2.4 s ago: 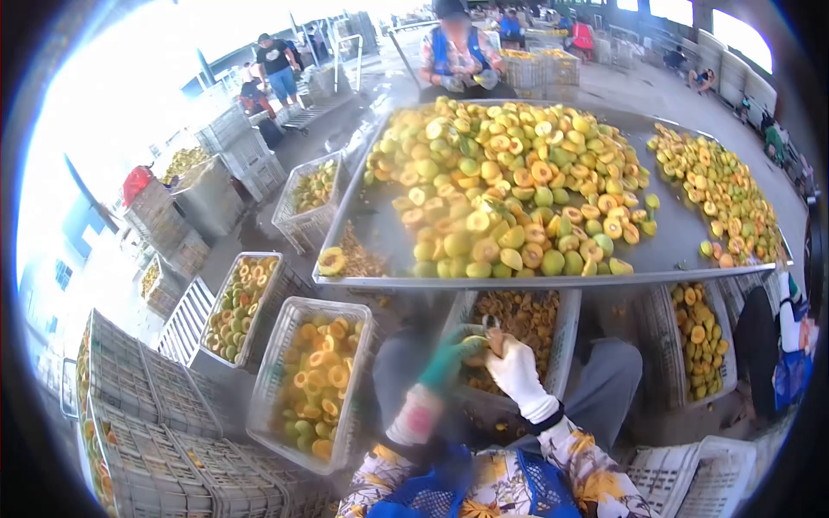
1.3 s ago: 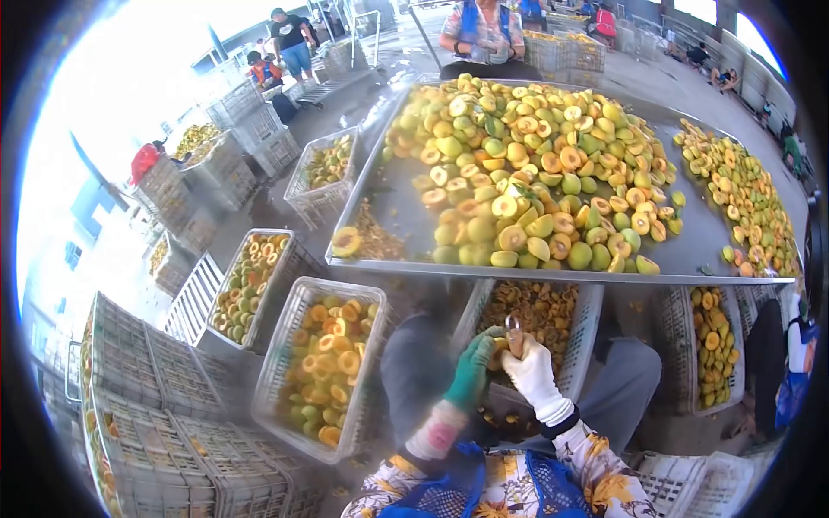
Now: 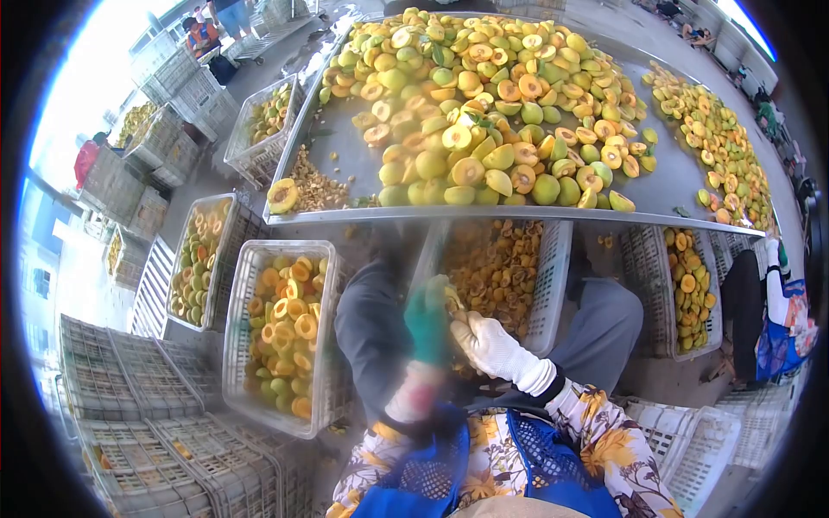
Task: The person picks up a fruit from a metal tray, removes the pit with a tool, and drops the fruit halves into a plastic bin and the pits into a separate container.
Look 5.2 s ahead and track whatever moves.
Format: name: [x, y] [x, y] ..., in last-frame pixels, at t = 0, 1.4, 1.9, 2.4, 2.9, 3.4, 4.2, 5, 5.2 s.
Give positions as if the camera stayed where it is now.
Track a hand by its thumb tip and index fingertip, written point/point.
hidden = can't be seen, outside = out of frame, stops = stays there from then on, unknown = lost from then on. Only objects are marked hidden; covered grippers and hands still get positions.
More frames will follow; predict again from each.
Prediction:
wooden-handled pitting tool: [461, 315] [499, 311] [501, 281] [449, 283] [452, 298] [449, 316] [487, 301] [469, 290] [462, 295]
yellow-green peach half: hidden hidden [377, 179] [432, 270] [437, 278] [448, 300] hidden hidden hidden
yellow-green peach half: hidden hidden hidden [391, 199] [391, 199] [391, 199] [391, 199] [431, 269] [443, 279]
left hand: [438, 288]/[444, 283] [374, 188]/[364, 175] [355, 161]/[381, 163] [402, 244]/[430, 243] [420, 262]/[442, 262] [446, 276]/[461, 282] [384, 206]/[375, 187] [392, 243]/[431, 244] [436, 270]/[443, 252]
right hand: [456, 325]/[463, 325] [494, 316]/[503, 315] [501, 287]/[499, 302] [448, 296]/[461, 290] [448, 296]/[449, 324] [450, 311]/[454, 345] [483, 304]/[493, 306] [467, 308]/[476, 298] [453, 309]/[470, 304]

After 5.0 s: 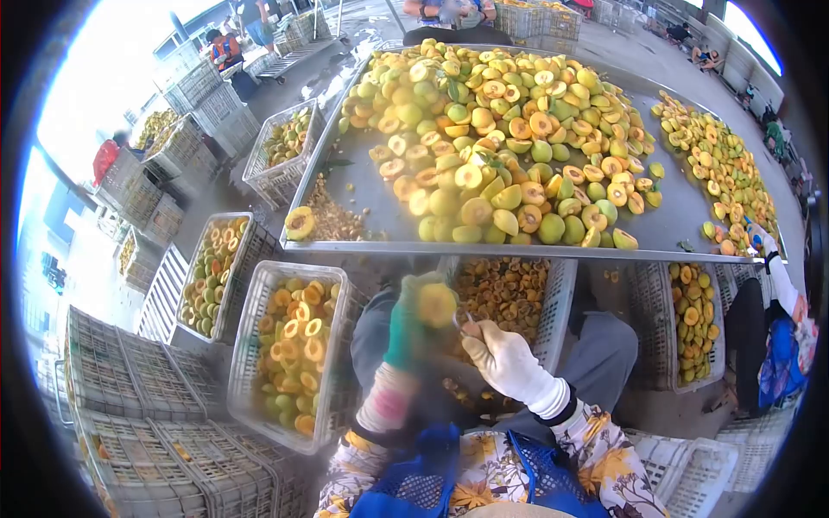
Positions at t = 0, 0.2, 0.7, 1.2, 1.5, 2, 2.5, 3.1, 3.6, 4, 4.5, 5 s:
wooden-handled pitting tool: [470, 326] [464, 330] [461, 352] [461, 357] [443, 350] [502, 337] [506, 325] [466, 326] [463, 342] [460, 349] [501, 342] [512, 326]
yellow-green peach half: [437, 304] [446, 315] [449, 329] [461, 328] [433, 312] hidden hidden hidden hidden hidden hidden hidden
yellow-green peach half: hidden hidden hidden hidden hidden hidden [395, 190] [445, 311] [452, 321] [460, 319] hidden hidden
yellow-green peach half: hidden hidden hidden hidden hidden hidden hidden [429, 229] [429, 229] [429, 229] [429, 229] [430, 256]
left hand: [402, 280]/[437, 282] [440, 307]/[447, 290] [441, 313]/[451, 310] [456, 313]/[464, 307] [404, 291]/[435, 292] [330, 292]/[329, 276] [398, 192]/[388, 186] [419, 295]/[438, 284] [438, 308]/[443, 295] [446, 301]/[464, 298] [311, 310]/[303, 299] [423, 207]/[416, 200]
right hand: [467, 342]/[476, 333] [454, 343]/[470, 338] [448, 351]/[453, 370] [466, 340]/[455, 372] [453, 338]/[441, 368] [498, 340]/[509, 347] [504, 328]/[507, 333] [456, 336]/[468, 334] [451, 343]/[459, 357] [467, 333]/[451, 367] [495, 343]/[507, 347] [503, 331]/[508, 336]

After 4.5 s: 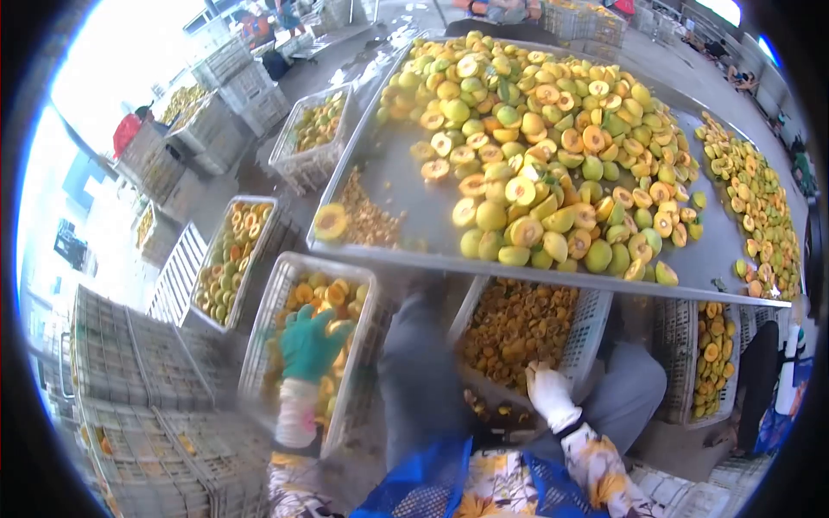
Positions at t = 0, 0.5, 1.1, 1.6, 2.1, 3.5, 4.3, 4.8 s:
wooden-handled pitting tool: [532, 369] [545, 353] [495, 360] [503, 368] [506, 373] hidden [511, 341] [494, 354]
yellow-green peach half: [473, 243] [476, 279] [480, 343] [496, 346] [502, 348] hidden hidden hidden
yellow-green peach half: [435, 170] [435, 170] [435, 170] [435, 170] [435, 170] hidden [475, 312] [488, 340]
left hand: [339, 325]/[330, 312] [470, 220]/[462, 212] [467, 320]/[485, 322] [485, 325]/[501, 328] [506, 336]/[508, 327] [442, 163]/[436, 157] [445, 286]/[472, 281] [468, 321]/[477, 310]
right hand: [527, 370]/[537, 374] [536, 358]/[539, 363] [488, 374]/[504, 369] [497, 372]/[499, 381] [505, 366]/[501, 397] [526, 351]/[528, 340] [510, 358]/[512, 349] [490, 363]/[499, 368]

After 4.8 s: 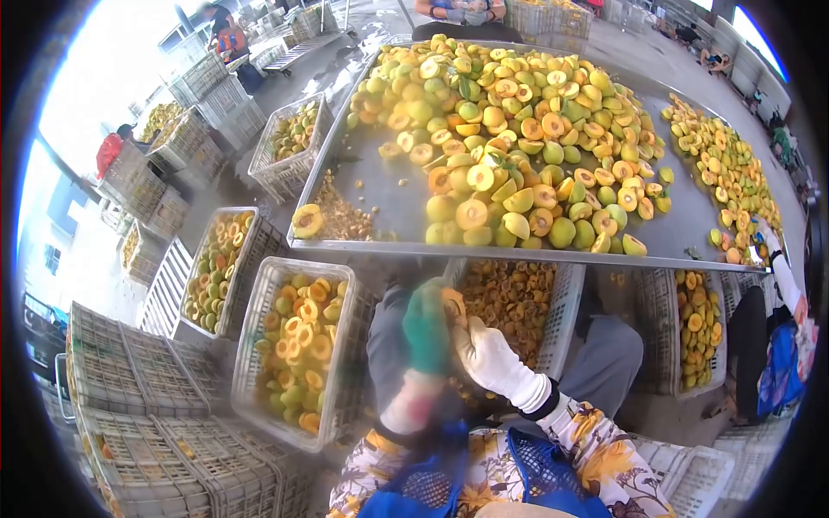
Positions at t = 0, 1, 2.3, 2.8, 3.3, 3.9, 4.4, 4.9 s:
wooden-handled pitting tool: [461, 321] [452, 351] hidden hidden hidden hidden hidden hidden
yellow-green peach half: [452, 306] [441, 327] hidden hidden hidden hidden hidden hidden
left hand: [433, 290]/[441, 281] [442, 302]/[449, 301] [424, 112]/[397, 105] [439, 131]/[432, 119] [461, 190]/[463, 172] [391, 254]/[389, 235] [433, 153]/[427, 139] [510, 244]/[507, 192]
right hand: [457, 330]/[468, 335] [457, 331]/[450, 362] [503, 338]/[503, 336] [494, 331]/[495, 327] [479, 354]/[485, 350] [459, 353]/[463, 361] [496, 317]/[493, 319] [538, 295]/[533, 286]

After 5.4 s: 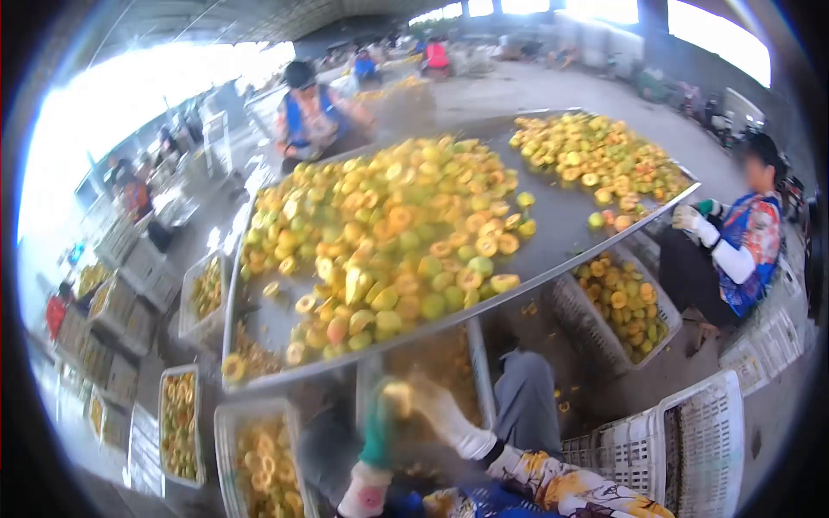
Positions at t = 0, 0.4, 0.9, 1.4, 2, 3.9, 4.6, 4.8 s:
wooden-handled pitting tool: hidden [440, 388] [410, 413] [401, 419] [389, 404] [420, 418] [415, 423] [405, 394]
yellow-green peach half: [396, 396] [387, 400] [392, 403] [389, 409] [380, 411] hidden hidden hidden
yellow-green peach half: hidden hidden hidden hidden hidden hidden [294, 345] [300, 377]
left hand: [385, 398]/[395, 383] [355, 389]/[378, 380] [368, 395]/[382, 385] [372, 395]/[382, 395] [365, 407]/[378, 402] [268, 463]/[272, 461] [304, 348]/[288, 333] [275, 368]/[302, 362]
right hand: [412, 390]/[408, 379] [435, 405]/[439, 396] [406, 419]/[418, 421] [393, 423]/[401, 423] [387, 417]/[391, 404] [413, 423]/[424, 418] [413, 426]/[417, 419] [406, 400]/[410, 412]

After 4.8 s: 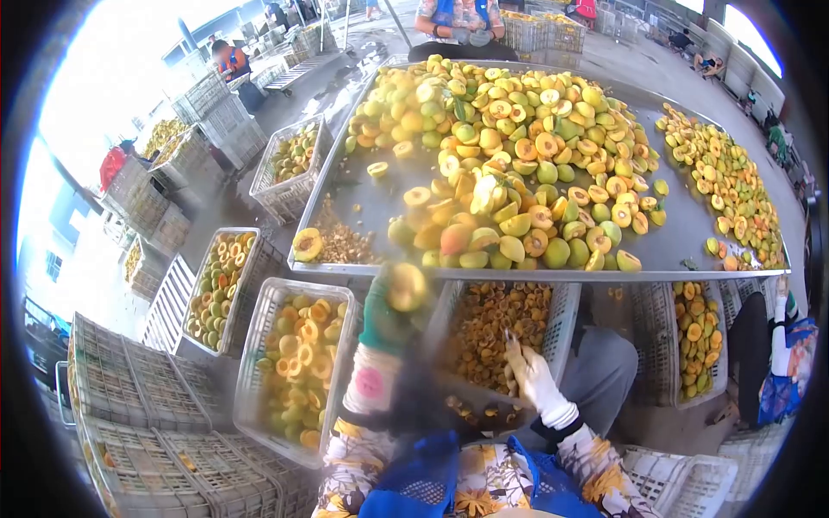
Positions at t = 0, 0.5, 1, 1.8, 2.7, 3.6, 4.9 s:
wooden-handled pitting tool: [510, 342] [485, 362] [489, 362] [483, 365] [514, 320] [498, 360] [476, 377]
yellow-green peach half: [405, 286] [470, 347] [478, 344] [390, 325] hidden hidden hidden
yellow-green peach half: hidden hidden hidden hidden [436, 253] [489, 350] [403, 327]
left hand: [378, 267]/[414, 268] [458, 319]/[476, 326] [457, 335]/[469, 322] [364, 310]/[381, 312] [447, 271]/[435, 235] [472, 333]/[483, 325] [383, 313]/[401, 308]
right hand: [511, 350]/[505, 363] [477, 375]/[492, 371] [486, 365]/[481, 376] [479, 381]/[479, 379] [511, 331]/[511, 336] [496, 368]/[504, 372] [482, 372]/[468, 390]

